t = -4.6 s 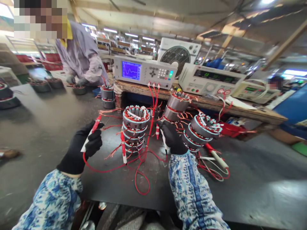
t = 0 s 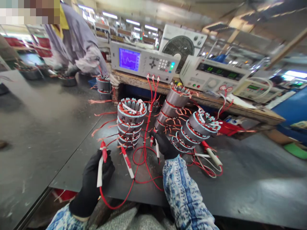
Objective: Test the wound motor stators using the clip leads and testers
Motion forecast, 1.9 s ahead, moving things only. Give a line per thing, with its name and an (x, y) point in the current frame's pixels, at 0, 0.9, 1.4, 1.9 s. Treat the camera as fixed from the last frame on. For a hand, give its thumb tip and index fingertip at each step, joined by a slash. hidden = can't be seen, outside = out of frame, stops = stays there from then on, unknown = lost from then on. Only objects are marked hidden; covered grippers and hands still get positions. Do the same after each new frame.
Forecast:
red test clip with white sleeve: (102, 162) (101, 164) (100, 164) (98, 168)
red test clip with white sleeve: (127, 162) (127, 162) (128, 171) (131, 168)
slim red and white test clip: (156, 146) (157, 143) (135, 162) (137, 156)
right hand: (150, 131)/(153, 139) (148, 132)/(152, 139) (122, 166)/(130, 167) (129, 155)/(136, 156)

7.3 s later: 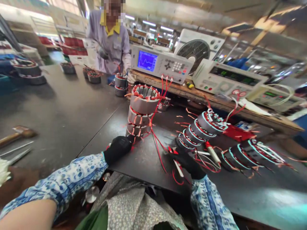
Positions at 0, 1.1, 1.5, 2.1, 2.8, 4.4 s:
red test clip with white sleeve: hidden (129, 136) (139, 108) (137, 107) hidden (137, 118)
red test clip with white sleeve: (177, 164) (169, 117) (159, 116) (159, 116) (158, 111) (158, 126)
slim red and white test clip: (175, 152) (172, 124) (176, 107) (175, 97) (158, 119) (167, 116)
stack of grey stators with orange leads: (141, 113) (154, 107) stops
left hand: (134, 141)/(128, 144) (135, 127)/(132, 136) (140, 109)/(141, 107) (137, 108)/(137, 107) unknown
right hand: (167, 153)/(173, 156) (164, 120)/(167, 114) (171, 108)/(167, 106) (173, 98)/(171, 99) (151, 113)/(156, 112) (168, 119)/(165, 114)

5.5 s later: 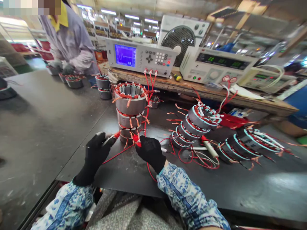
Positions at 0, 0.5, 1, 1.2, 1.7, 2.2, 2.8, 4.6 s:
red test clip with white sleeve: (113, 137) (112, 138) (112, 138) (112, 137) (112, 139) (119, 147) (114, 149) (117, 145)
red test clip with white sleeve: (137, 140) (139, 144) (139, 144) (139, 144) (134, 140) (140, 146) (141, 153) (141, 151)
slim red and white test clip: (151, 146) (147, 133) (146, 133) (146, 133) (144, 147) (151, 151) (153, 154) (146, 146)
left hand: (115, 139)/(113, 142) (113, 138)/(112, 142) (112, 137)/(111, 142) (113, 137)/(112, 141) (112, 139)/(110, 144) (117, 149)/(115, 148) (115, 147)/(113, 148) (115, 147)/(115, 145)
right hand: (136, 144)/(140, 142) (146, 136)/(143, 128) (147, 135)/(144, 129) (146, 136)/(143, 130) (131, 144)/(136, 140) (138, 152)/(141, 147) (140, 157)/(145, 153) (144, 139)/(145, 146)

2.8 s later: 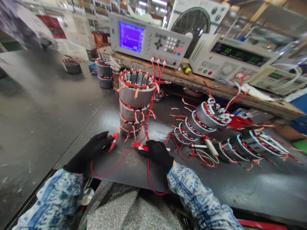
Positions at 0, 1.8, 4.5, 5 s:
red test clip with white sleeve: (114, 141) (116, 137) (158, 141) (165, 140)
red test clip with white sleeve: (141, 147) (143, 146) (172, 151) (176, 147)
slim red and white test clip: (153, 149) (148, 141) (176, 163) (184, 158)
stack of white-laced stators: (201, 123) (201, 123) (196, 124) (189, 123)
left hand: (115, 140)/(113, 140) (115, 139)/(115, 137) (163, 137)/(164, 136) (170, 142)/(171, 139)
right hand: (140, 151)/(145, 147) (147, 134)/(147, 141) (186, 145)/(180, 145) unknown

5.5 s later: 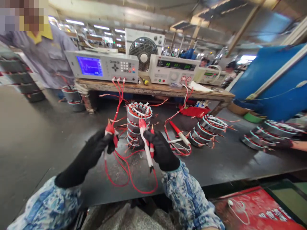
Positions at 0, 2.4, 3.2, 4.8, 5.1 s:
red test clip with white sleeve: hidden (107, 108) (99, 105) (110, 139) (110, 143)
red test clip with white sleeve: (145, 142) (129, 137) stops
slim red and white test clip: (152, 144) (160, 115) (163, 110) (158, 125) (160, 126)
right hand: (144, 133)/(142, 143) (161, 110)/(159, 114) (163, 107)/(163, 111) (157, 115)/(157, 121) (155, 113)/(157, 121)

